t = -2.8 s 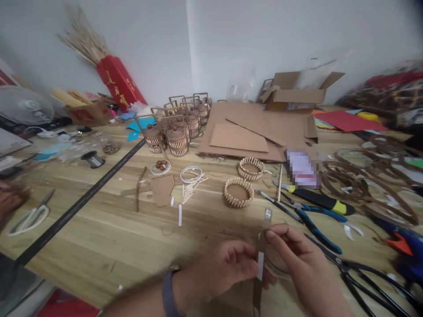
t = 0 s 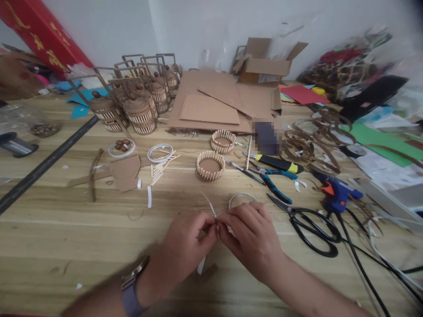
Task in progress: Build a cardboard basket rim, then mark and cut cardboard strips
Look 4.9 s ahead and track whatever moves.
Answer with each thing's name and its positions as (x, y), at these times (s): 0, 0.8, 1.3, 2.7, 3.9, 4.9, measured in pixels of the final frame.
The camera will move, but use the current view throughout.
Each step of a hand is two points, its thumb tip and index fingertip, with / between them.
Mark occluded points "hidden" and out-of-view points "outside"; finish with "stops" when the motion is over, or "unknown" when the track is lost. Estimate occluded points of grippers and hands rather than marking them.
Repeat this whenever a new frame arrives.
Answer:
long brown cardboard strip: (215, 220) (215, 220) (216, 220) (221, 213) (220, 211) (212, 217)
left hand: (211, 225)/(214, 233) (209, 224)/(213, 233) (210, 224)/(214, 231) (215, 219)/(219, 210) (206, 220)/(214, 225) (213, 224)/(213, 238)
right hand: (221, 219)/(218, 223) (220, 219)/(218, 223) (225, 216)/(219, 221) (217, 218)/(225, 228) (225, 222)/(218, 222) (225, 222)/(218, 227)

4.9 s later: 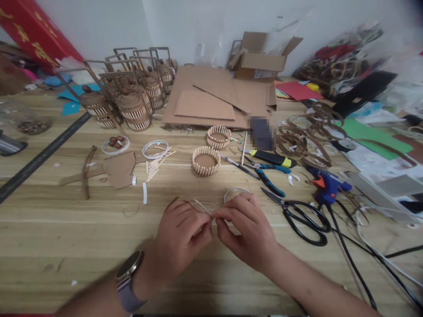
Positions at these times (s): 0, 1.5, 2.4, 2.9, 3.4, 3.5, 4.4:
long brown cardboard strip: (206, 210) (211, 175) (187, 180) (198, 176) (205, 178) stops
left hand: (208, 217)/(208, 231) (210, 215)/(213, 214) (201, 207)/(204, 210) (208, 214)/(216, 216) (209, 215)/(217, 220) stops

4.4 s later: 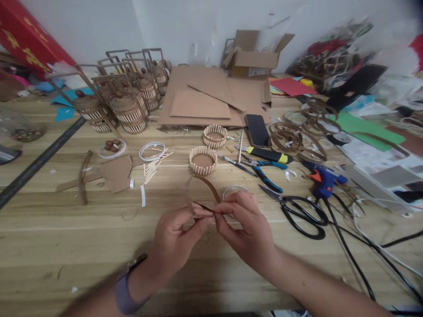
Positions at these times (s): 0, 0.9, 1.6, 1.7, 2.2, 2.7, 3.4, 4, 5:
long brown cardboard strip: (201, 179) (199, 179) (206, 176) (200, 169) (241, 234) (267, 280) (365, 258) (334, 263) (314, 205)
round basket of wooden sticks and cardboard: (203, 160) (203, 160) (203, 160) (203, 160) (203, 160) (203, 160) (221, 182) (223, 191) (224, 186)
left hand: (207, 216)/(216, 220) (206, 216)/(215, 218) (206, 213)/(210, 216) (199, 207)/(201, 212) (201, 241)/(195, 252) (227, 214)/(217, 225) (210, 179)/(210, 182) (199, 171)/(205, 178) (218, 183)/(215, 190)
right hand: (218, 209)/(212, 212) (218, 209)/(211, 211) (225, 200)/(220, 209) (254, 172)/(250, 178) (292, 168)/(287, 168) (251, 259)/(244, 268) (268, 164)/(274, 173) (246, 168)/(247, 177) (233, 177)/(236, 184)

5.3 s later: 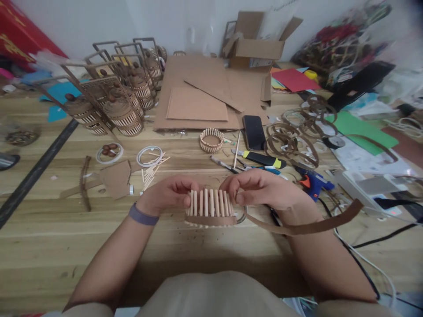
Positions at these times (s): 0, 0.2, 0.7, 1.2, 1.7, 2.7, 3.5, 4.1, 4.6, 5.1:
long brown cardboard strip: (297, 230) (299, 233) (295, 243) (297, 240) (278, 249) (335, 273) (312, 314) (277, 277) (271, 279) (296, 290)
round basket of wooden sticks and cardboard: (210, 208) (214, 210) (218, 209) (222, 216) (210, 236) (213, 249) (206, 234) (197, 241) (197, 246) (200, 242)
left hand: (195, 203)/(191, 205) (197, 206)/(194, 209) (213, 201)/(207, 208) (225, 209)/(216, 215) (216, 224)/(205, 239) (222, 237)/(207, 250) (219, 246)/(215, 262) (207, 241)/(197, 265) (205, 241)/(191, 268) (200, 241)/(192, 260)
right hand: (234, 203)/(235, 205) (233, 201)/(234, 204) (226, 206)/(227, 206) (220, 208)/(222, 212) (229, 223)/(233, 233) (229, 244)/(229, 247) (226, 268)/(228, 238) (227, 227)/(219, 225) (220, 232)/(212, 228) (218, 234)/(216, 244)

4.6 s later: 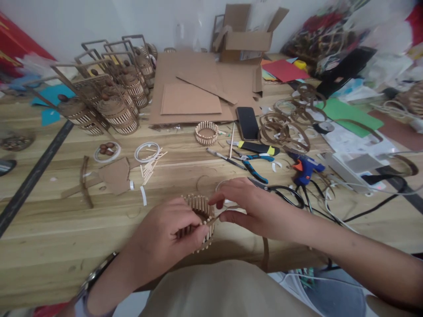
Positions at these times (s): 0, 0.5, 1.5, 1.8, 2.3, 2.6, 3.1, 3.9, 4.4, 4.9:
long brown cardboard strip: (266, 247) (287, 253) (261, 245) (269, 249) (276, 254) (281, 261) (280, 258) (289, 262) (299, 267) (294, 265)
round basket of wooden sticks and cardboard: (197, 223) (200, 220) (201, 213) (204, 219) (207, 216) (209, 217) (208, 218) (203, 223) (207, 218) (207, 209)
left hand: (205, 219)/(193, 244) (200, 220)/(193, 237) (205, 217)/(200, 236) (208, 229)/(199, 245) (219, 237)/(216, 224) (218, 231)/(217, 230) (218, 232)/(215, 236) (211, 225)/(204, 241) (213, 229)/(211, 241) (211, 214)/(219, 222)
right hand: (218, 213)/(210, 210) (216, 214)/(215, 224) (225, 210)/(213, 203) (222, 213)/(214, 214) (222, 214)/(218, 221) (227, 216)/(217, 215) (225, 215)/(218, 221) (225, 219)/(214, 211) (224, 219)/(222, 224) (224, 214)/(216, 209)

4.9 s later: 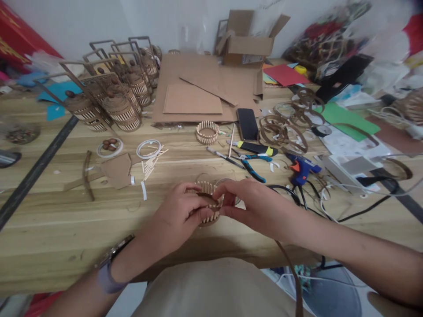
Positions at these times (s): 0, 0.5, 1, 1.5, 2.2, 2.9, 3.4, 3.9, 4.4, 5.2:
long brown cardboard strip: (286, 255) (285, 253) (291, 253) (295, 258) (283, 255) (280, 246) (283, 253) (231, 207) (220, 217) (231, 209)
left hand: (209, 208)/(217, 216) (212, 213)/(213, 227) (210, 214)/(208, 228) (210, 219)/(204, 234) (205, 208)/(210, 216) (215, 220)/(212, 232) (212, 213)/(211, 229) (213, 221)/(210, 236) (217, 221)/(221, 222) (211, 218)/(210, 232)
right hand: (221, 208)/(214, 204) (222, 208)/(215, 208) (226, 207)/(214, 204) (227, 214)/(223, 218) (224, 211)/(216, 202) (226, 208)/(219, 212) (224, 213)/(215, 204) (226, 206)/(216, 206) (223, 212)/(219, 221) (231, 208)/(227, 208)

